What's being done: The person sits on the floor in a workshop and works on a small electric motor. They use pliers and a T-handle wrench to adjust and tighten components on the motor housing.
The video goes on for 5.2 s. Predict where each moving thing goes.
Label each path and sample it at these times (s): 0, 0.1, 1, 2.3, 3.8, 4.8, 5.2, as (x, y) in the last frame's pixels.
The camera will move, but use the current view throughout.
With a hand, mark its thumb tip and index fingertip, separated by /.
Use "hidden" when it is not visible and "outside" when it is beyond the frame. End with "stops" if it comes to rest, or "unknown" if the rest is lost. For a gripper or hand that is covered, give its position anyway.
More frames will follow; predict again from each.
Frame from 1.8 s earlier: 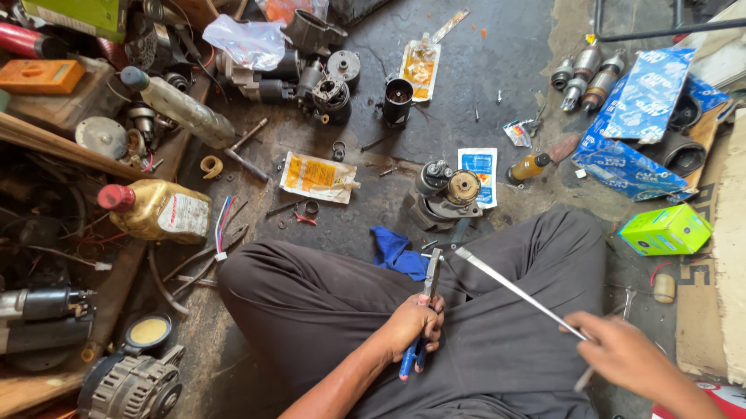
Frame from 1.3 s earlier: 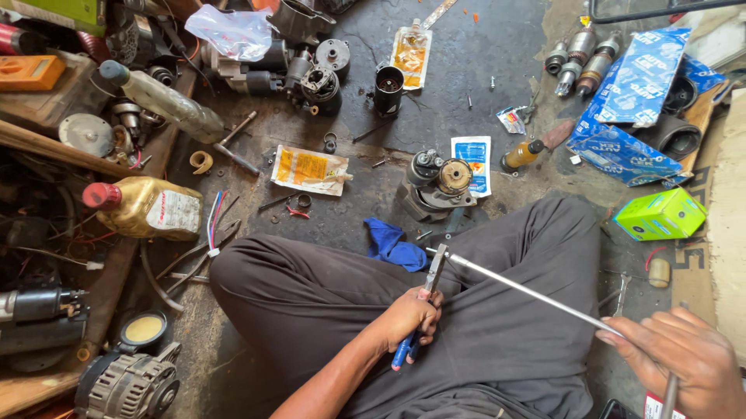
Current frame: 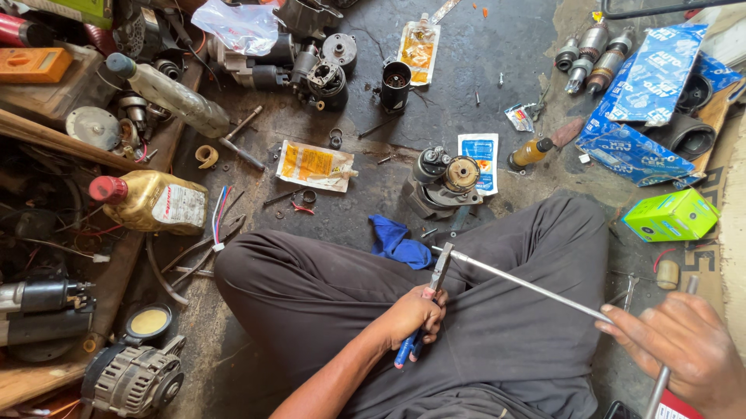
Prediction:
blue-handled pliers: (425, 304) (426, 303) (428, 308) (433, 308) (453, 331) (362, 189) (379, 190)
T-handle socket wrench: (559, 299) (561, 298) (548, 303) (588, 289) (542, 200) stops
small silver bolt: (439, 249) (441, 249) (438, 256) (438, 255) (492, 293) (503, 227) (507, 204)
left hand: (440, 318)/(439, 305) (438, 321)/(439, 305) (438, 325)/(433, 311) (440, 322)/(435, 309) (442, 362)/(476, 350) (377, 180)/(361, 147) (429, 199)/(429, 157)
right hand: (609, 332)/(612, 310) (607, 326)/(615, 311) (598, 311)/(605, 337) (687, 278)/(667, 296) (484, 296)/(469, 278) (477, 167)/(490, 167) (483, 195)/(495, 176)

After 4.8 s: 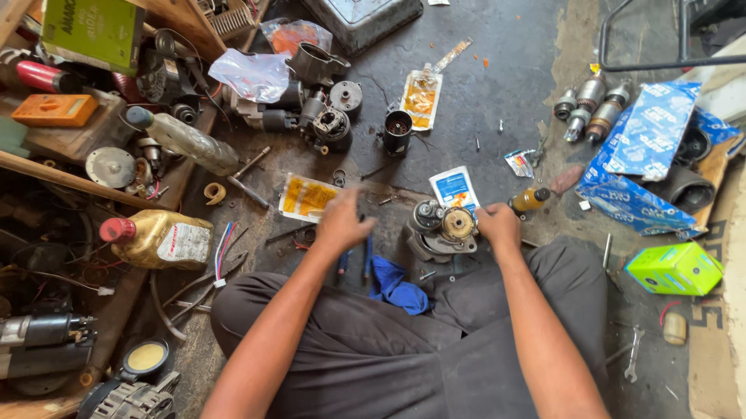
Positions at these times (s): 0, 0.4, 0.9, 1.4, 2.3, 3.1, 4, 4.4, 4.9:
blue-handled pliers: (357, 239) (375, 234) stops
small silver bolt: (501, 275) (505, 251) hidden hidden hidden (503, 250) (477, 243) (495, 238) (462, 236)
left hand: (375, 223)/(359, 190) (425, 246)/(425, 204) (462, 268)/(425, 230) (459, 269)/(457, 252) (429, 217)/(418, 224) (423, 206)/(433, 213) (432, 219)/(429, 226) stops
right hand: (477, 207)/(491, 207) (480, 241)/(492, 221) (439, 280)/(468, 247) (433, 261)/(451, 249) (442, 245)/(427, 211) (513, 250)/(508, 244) (478, 245)/(476, 229) (494, 245)/(494, 227) (472, 237)/(474, 227)

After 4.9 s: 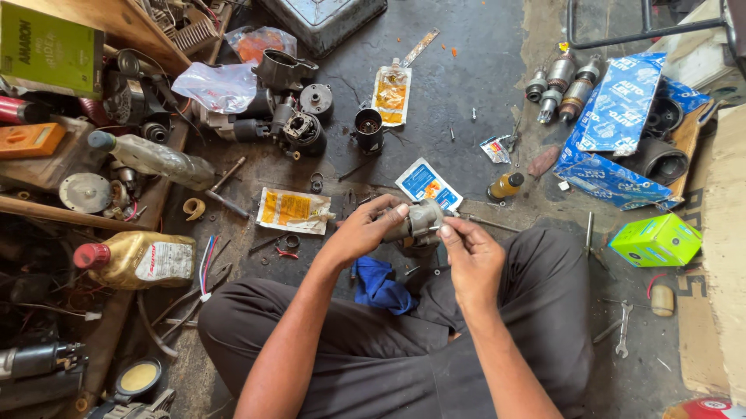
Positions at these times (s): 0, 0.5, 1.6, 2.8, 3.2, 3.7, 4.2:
T-handle socket wrench: (519, 230) (519, 230) (519, 230) (520, 232) (557, 221) (673, 206) (506, 209)
left hand: (404, 210)/(405, 216) (407, 208)/(408, 210) (405, 215)/(412, 204) (424, 228)/(419, 204) (422, 227)/(416, 203) stops
right hand: (445, 229)/(447, 218) (431, 235)/(438, 223) (424, 238)/(430, 232) (571, 237)/(560, 226) (602, 242)/(596, 226) (661, 223)/(657, 215) (575, 195)/(570, 185)

